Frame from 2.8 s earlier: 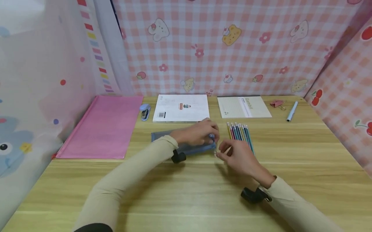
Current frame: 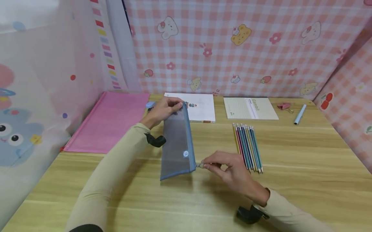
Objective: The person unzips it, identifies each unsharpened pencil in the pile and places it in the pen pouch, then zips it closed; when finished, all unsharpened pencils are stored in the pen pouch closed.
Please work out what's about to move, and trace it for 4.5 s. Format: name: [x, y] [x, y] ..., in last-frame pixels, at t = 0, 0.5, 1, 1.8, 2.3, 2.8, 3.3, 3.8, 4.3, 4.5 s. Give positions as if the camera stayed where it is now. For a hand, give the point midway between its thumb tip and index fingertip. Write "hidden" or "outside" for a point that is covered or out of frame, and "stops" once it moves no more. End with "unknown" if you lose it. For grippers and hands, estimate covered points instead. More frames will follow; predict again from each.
blue mesh pen pouch: [177, 142] [185, 146] [182, 153] [189, 144] [185, 150] [187, 145] [187, 146] [188, 146] stops
left hand: [183, 104] [190, 111] [192, 124] [194, 134] [200, 136] [194, 141] [194, 136] [195, 137] [195, 133] [195, 133]
right hand: [202, 163] [201, 153] [210, 146] [213, 147] [210, 157] [201, 167] [229, 142] [230, 144] [225, 145] [223, 141]

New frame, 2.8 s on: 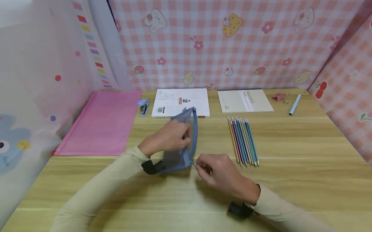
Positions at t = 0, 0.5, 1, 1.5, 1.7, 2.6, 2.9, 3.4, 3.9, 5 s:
yellow unsharpened pencil: [232, 140] [232, 140] [231, 141] [225, 144] [221, 142] [199, 127] [191, 133] [187, 135] hidden hidden
red pencil: [235, 141] [235, 141] [235, 141] [235, 141] [235, 141] [235, 141] [235, 141] [235, 141] [235, 144] [226, 144]
left hand: [187, 138] [187, 133] [189, 134] [189, 130] [188, 130] [190, 128] [188, 123] [187, 123] [185, 123] [184, 126]
right hand: [195, 164] [224, 138] [225, 139] [220, 140] [218, 137] [197, 119] [190, 128] [189, 128] [229, 129] [229, 140]

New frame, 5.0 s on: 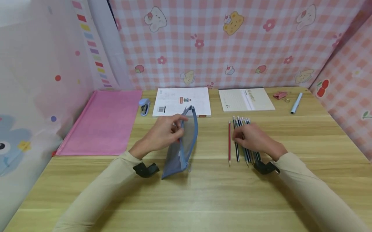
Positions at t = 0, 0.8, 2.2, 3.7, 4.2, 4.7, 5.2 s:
dark blue unsharpened pencil: [237, 143] [236, 143] [215, 128] hidden hidden hidden hidden
right hand: [231, 140] [227, 136] [210, 122] [216, 126] [242, 136] [236, 139] [235, 137]

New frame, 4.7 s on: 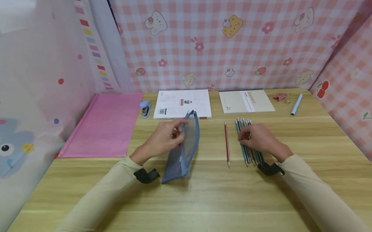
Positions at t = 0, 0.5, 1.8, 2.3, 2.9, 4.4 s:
dark blue unsharpened pencil: [244, 143] [242, 142] [221, 130] [195, 128] [188, 133] hidden
right hand: [237, 140] [236, 138] [216, 125] [192, 122] [186, 137] [245, 139]

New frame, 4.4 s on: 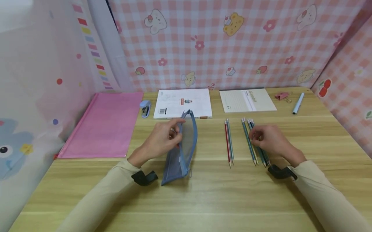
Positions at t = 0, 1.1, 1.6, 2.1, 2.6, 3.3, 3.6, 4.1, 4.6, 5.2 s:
yellow unsharpened pencil: [252, 143] [243, 142] [228, 134] [213, 130] [199, 128] [190, 132] hidden hidden hidden hidden
right hand: [247, 139] [236, 137] [222, 130] [209, 124] [196, 121] [192, 134] [207, 129] [246, 132] [254, 140] [249, 140]

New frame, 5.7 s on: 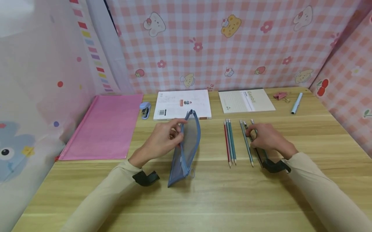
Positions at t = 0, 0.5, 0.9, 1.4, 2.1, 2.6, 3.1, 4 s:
black unsharpened pencil: [253, 144] [239, 135] [219, 132] [199, 133] [190, 135] hidden hidden hidden
left hand: [185, 128] [185, 128] [185, 128] [187, 128] [185, 126] [184, 126] [183, 126] [192, 168]
right hand: [245, 140] [233, 130] [214, 125] [196, 124] [189, 134] [198, 151] [198, 168] [194, 163]

